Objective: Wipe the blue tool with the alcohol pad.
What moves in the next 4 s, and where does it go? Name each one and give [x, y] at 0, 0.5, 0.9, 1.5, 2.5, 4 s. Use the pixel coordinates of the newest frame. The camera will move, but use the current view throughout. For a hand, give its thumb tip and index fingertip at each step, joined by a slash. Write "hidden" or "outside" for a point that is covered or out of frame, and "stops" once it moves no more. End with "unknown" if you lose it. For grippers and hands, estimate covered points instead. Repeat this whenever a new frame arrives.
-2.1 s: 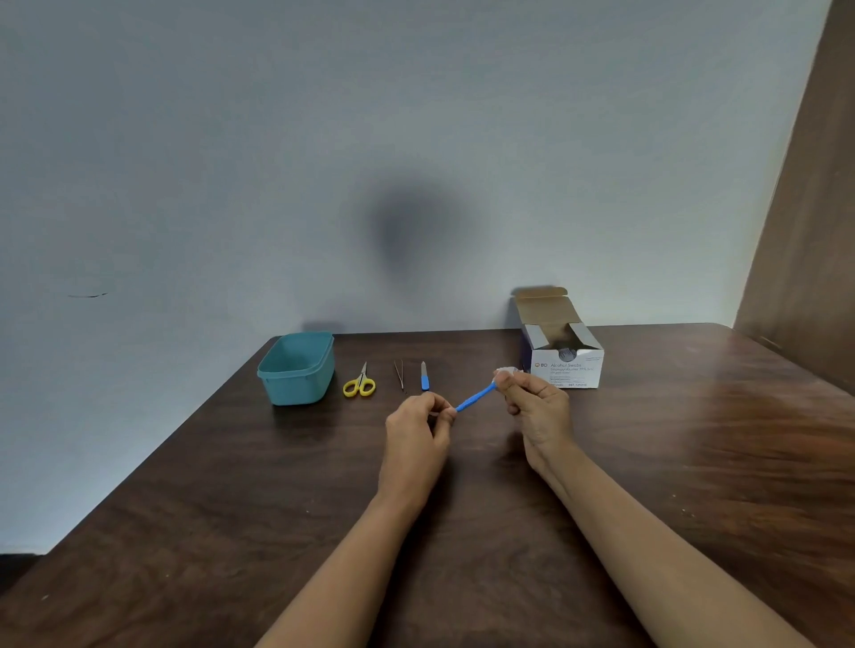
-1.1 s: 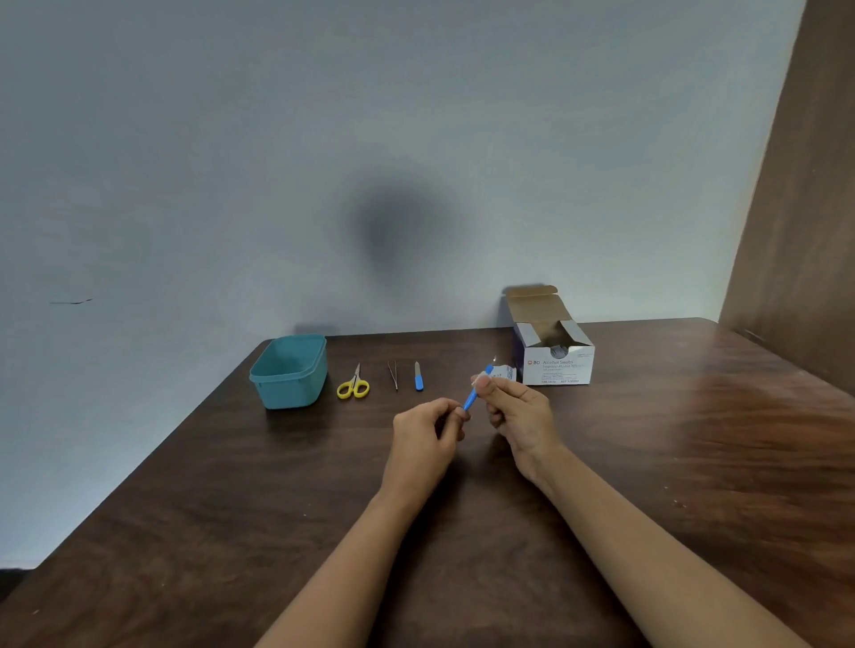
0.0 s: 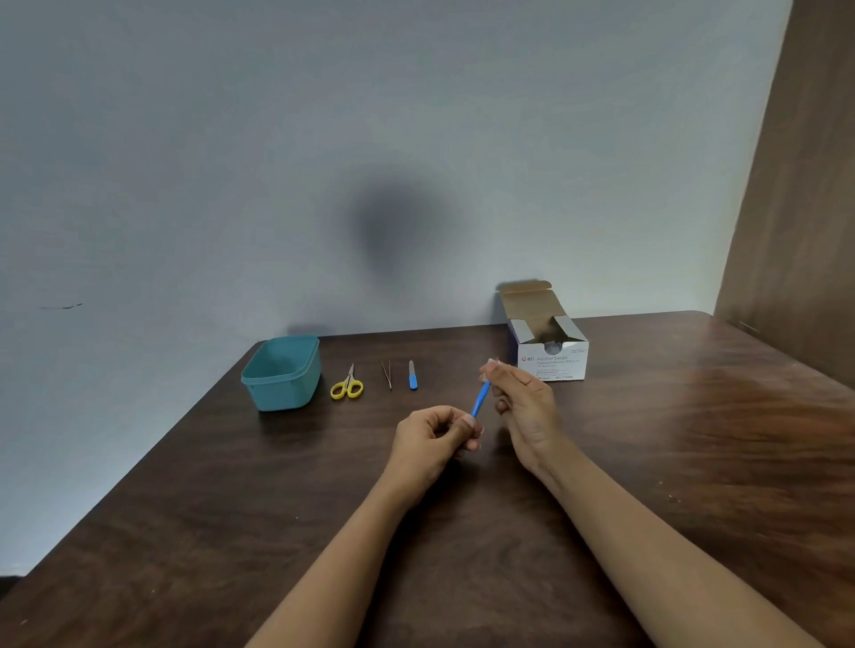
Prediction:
small white alcohol pad: [489, 365] [529, 358] [494, 364] [483, 370] [480, 370] [464, 378]
left hand: [469, 418]/[480, 428] [477, 423]/[488, 437] [465, 411]/[477, 419] [461, 409]/[469, 412] [468, 415]/[470, 419] [463, 413]/[464, 423]
right hand: [484, 367]/[478, 367] [528, 352]/[526, 357] [493, 368]/[484, 369] [483, 373]/[469, 373] [478, 371]/[476, 364] [464, 373]/[454, 380]

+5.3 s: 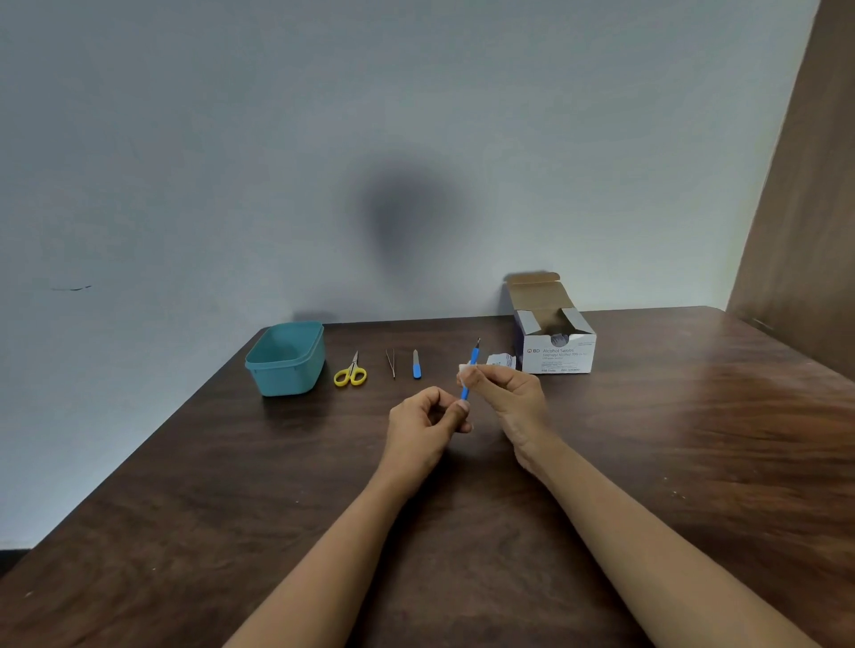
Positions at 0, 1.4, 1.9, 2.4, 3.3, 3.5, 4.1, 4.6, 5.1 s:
blue cuticle pusher tool: [469, 378] [447, 392] [431, 398] [419, 393] [407, 384] [403, 384] [406, 380] [429, 376] [411, 379]
small white alcohol pad: [464, 373] [440, 395] [426, 409] [422, 415] [422, 416] [418, 424] [432, 402] [436, 390] [424, 402]
left hand: [463, 403]/[463, 410] [432, 369]/[451, 372] [419, 370]/[439, 373] [404, 367]/[420, 367] [396, 364]/[410, 363] [394, 365]/[406, 363] [396, 365]/[398, 362] [428, 373]/[436, 370] [405, 367]/[415, 364]
right hand: [463, 369]/[459, 367] [441, 391]/[428, 399] [427, 405]/[416, 413] [413, 416]/[418, 432] [418, 419]/[417, 436] [413, 431]/[413, 433] [430, 407]/[432, 407] [431, 392]/[433, 395] [425, 401]/[416, 413]

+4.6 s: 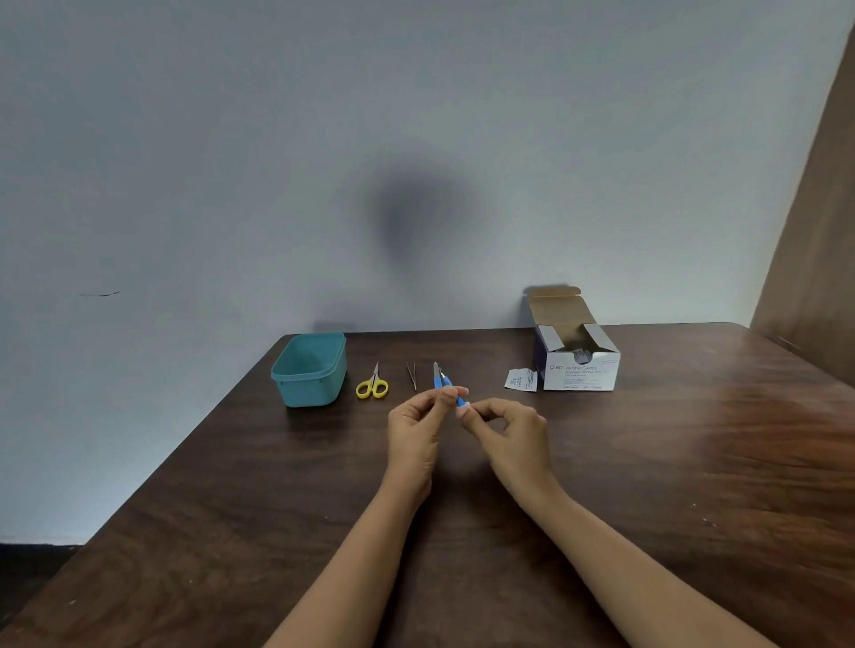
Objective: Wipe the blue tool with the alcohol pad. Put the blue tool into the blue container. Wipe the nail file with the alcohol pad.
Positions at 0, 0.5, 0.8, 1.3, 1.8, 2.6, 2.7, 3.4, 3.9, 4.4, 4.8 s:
blue cuticle pusher tool: [456, 394] [437, 396] [432, 400] [349, 333] [305, 353] hidden hidden hidden hidden hidden hidden
small white alcohol pad: [462, 408] [451, 420] [447, 424] [413, 416] [400, 385] [420, 365] [429, 360] [488, 352] [488, 354] [512, 377] [518, 386]
metal nail file with blue handle: [437, 377] [437, 377] [437, 377] [437, 377] [437, 377] [437, 377] [437, 377] [456, 387] [472, 395] [486, 386] [491, 399]
left hand: [454, 391]/[463, 388] [431, 384]/[442, 381] [423, 382]/[427, 380] [335, 303]/[344, 313] [304, 333]/[292, 331] [319, 324]/[308, 321] [333, 305]/[325, 306] [441, 368]/[440, 373] [451, 387]/[452, 381] [477, 403]/[481, 400] [481, 413]/[485, 409]
right hand: [457, 410]/[459, 413] [452, 419]/[443, 431] [441, 424]/[445, 426] [407, 423]/[413, 419] [396, 382]/[399, 391] [418, 362]/[415, 371] [429, 356]/[429, 357] [490, 346]/[489, 347] [483, 353]/[482, 353] [507, 381]/[512, 374] [515, 388]/[510, 384]

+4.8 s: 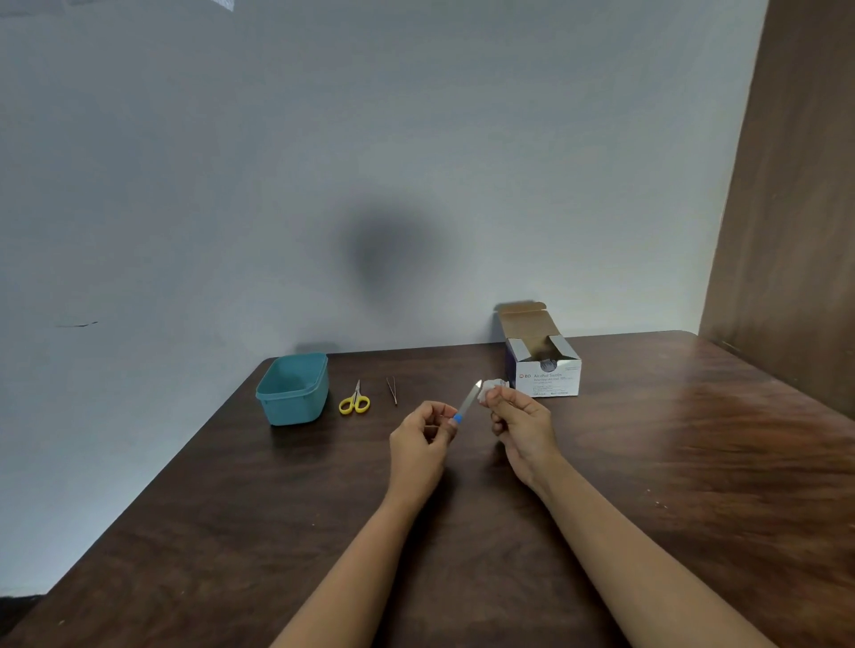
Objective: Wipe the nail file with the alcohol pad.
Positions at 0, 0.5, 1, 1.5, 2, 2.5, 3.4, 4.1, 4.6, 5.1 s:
left hand: [456, 419]/[459, 415] [457, 421]/[462, 417] [447, 419]/[454, 413] [447, 418]/[453, 413] [448, 418]/[455, 413] [455, 419]/[460, 417] [456, 419]/[460, 418] [462, 422]/[466, 422] [466, 419]/[469, 427] [457, 415]/[469, 435]

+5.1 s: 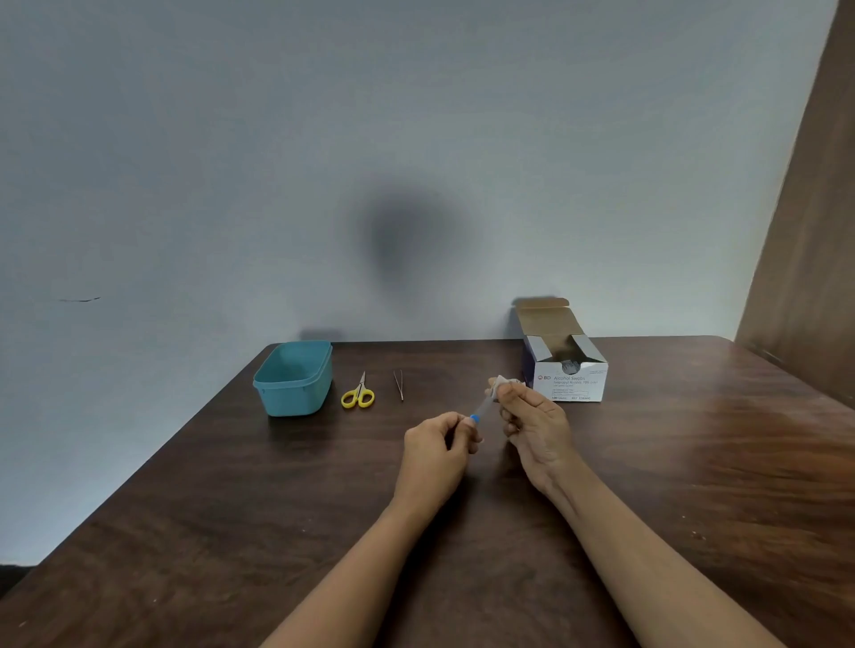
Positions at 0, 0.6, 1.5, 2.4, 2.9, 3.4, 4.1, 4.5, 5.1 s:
small white alcohol pad: [498, 385] [500, 385] [491, 392] [482, 397] [480, 399] [504, 386] [473, 406] [492, 394] [474, 403]
right hand: [497, 387]/[487, 383] [498, 391]/[489, 388] [486, 391]/[482, 401] [485, 397]/[477, 397] [479, 398]/[477, 400] [504, 385]/[503, 382] [468, 403]/[464, 418] [490, 389]/[488, 394] [480, 402]/[466, 401]

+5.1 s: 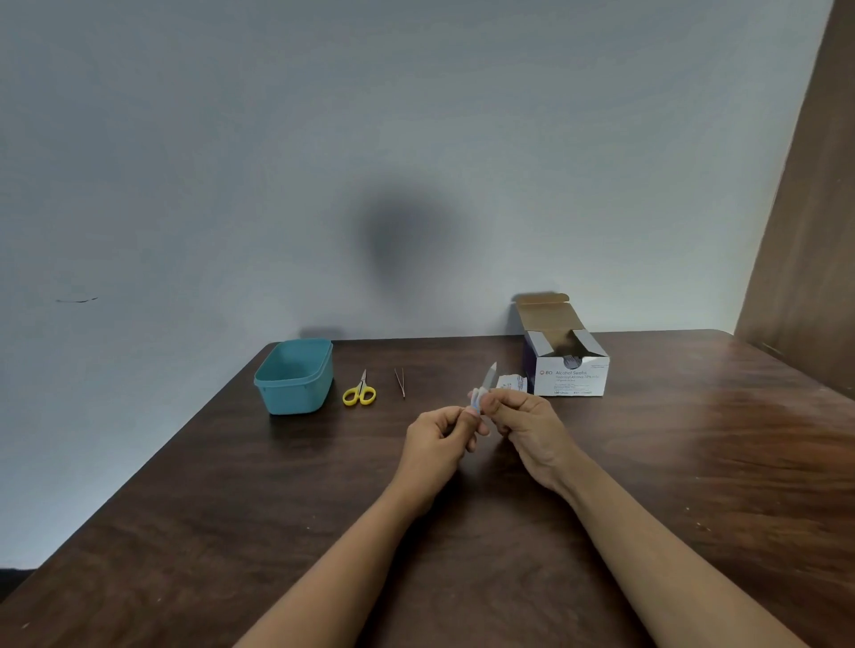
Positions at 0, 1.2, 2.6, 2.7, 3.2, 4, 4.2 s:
small white alcohol pad: [477, 398] [474, 398] [486, 388] [488, 384] [485, 392] stops
left hand: [475, 406]/[489, 435] [475, 412]/[481, 423] [492, 422]/[492, 418] [494, 423]/[495, 421] [486, 419]/[486, 418] [487, 414]/[481, 424] [490, 413]/[482, 426]
right hand: [483, 398]/[469, 397] [474, 399]/[468, 403] [492, 386]/[471, 387] [484, 379]/[468, 389] [486, 391]/[469, 394] stops

